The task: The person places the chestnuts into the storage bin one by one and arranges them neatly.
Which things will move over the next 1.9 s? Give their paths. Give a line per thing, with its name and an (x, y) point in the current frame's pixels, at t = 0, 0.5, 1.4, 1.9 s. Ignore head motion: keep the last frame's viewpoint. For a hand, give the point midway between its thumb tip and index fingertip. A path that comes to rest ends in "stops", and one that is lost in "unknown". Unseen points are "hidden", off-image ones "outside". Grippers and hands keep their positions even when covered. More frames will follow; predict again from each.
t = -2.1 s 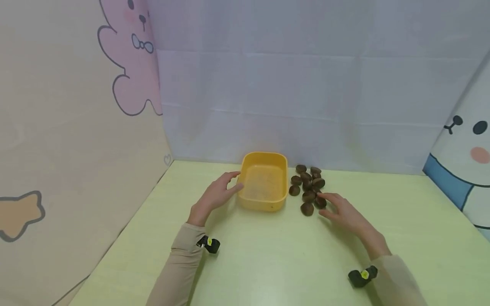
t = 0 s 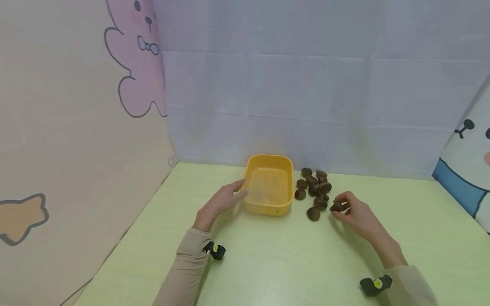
brown chestnut: (338, 207) (327, 194) (292, 169) (277, 167)
right hand: (334, 207) (324, 195) (288, 172) (274, 169)

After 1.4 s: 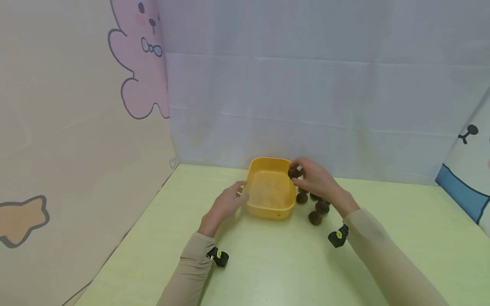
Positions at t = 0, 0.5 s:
brown chestnut: (294, 173) (279, 170)
right hand: (290, 175) (276, 172)

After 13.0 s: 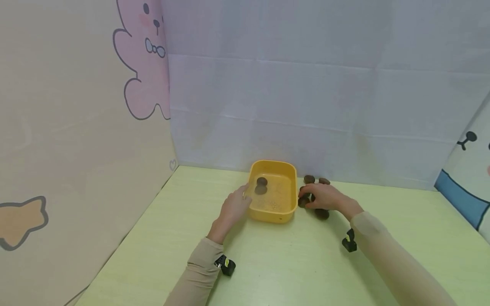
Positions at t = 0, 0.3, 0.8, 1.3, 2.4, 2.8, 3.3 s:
brown chestnut: (303, 201) (304, 198) (304, 186) (286, 181) (259, 192) (258, 196) (260, 197)
right hand: (302, 202) (303, 200) (303, 187) (285, 183) (258, 192) (259, 195) (269, 187)

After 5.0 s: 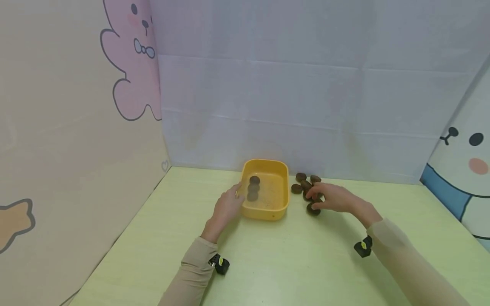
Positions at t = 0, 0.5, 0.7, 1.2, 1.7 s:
brown chestnut: (313, 209) (313, 209) (313, 209) (311, 205) (303, 194)
right hand: (308, 203) (311, 211) (311, 211) (309, 208) (300, 196)

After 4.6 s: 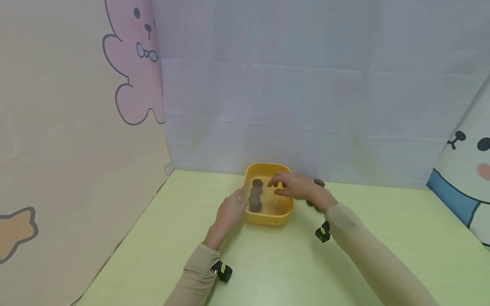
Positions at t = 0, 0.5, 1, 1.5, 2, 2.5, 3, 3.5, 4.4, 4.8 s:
brown chestnut: (322, 206) (322, 206) (322, 206) (322, 206) (324, 208) (324, 204) (320, 191) (308, 182) (282, 173) (274, 175)
right hand: (271, 191) (296, 185) (310, 192) (316, 202) (320, 207) (320, 205) (315, 195) (303, 183) (279, 176) (270, 179)

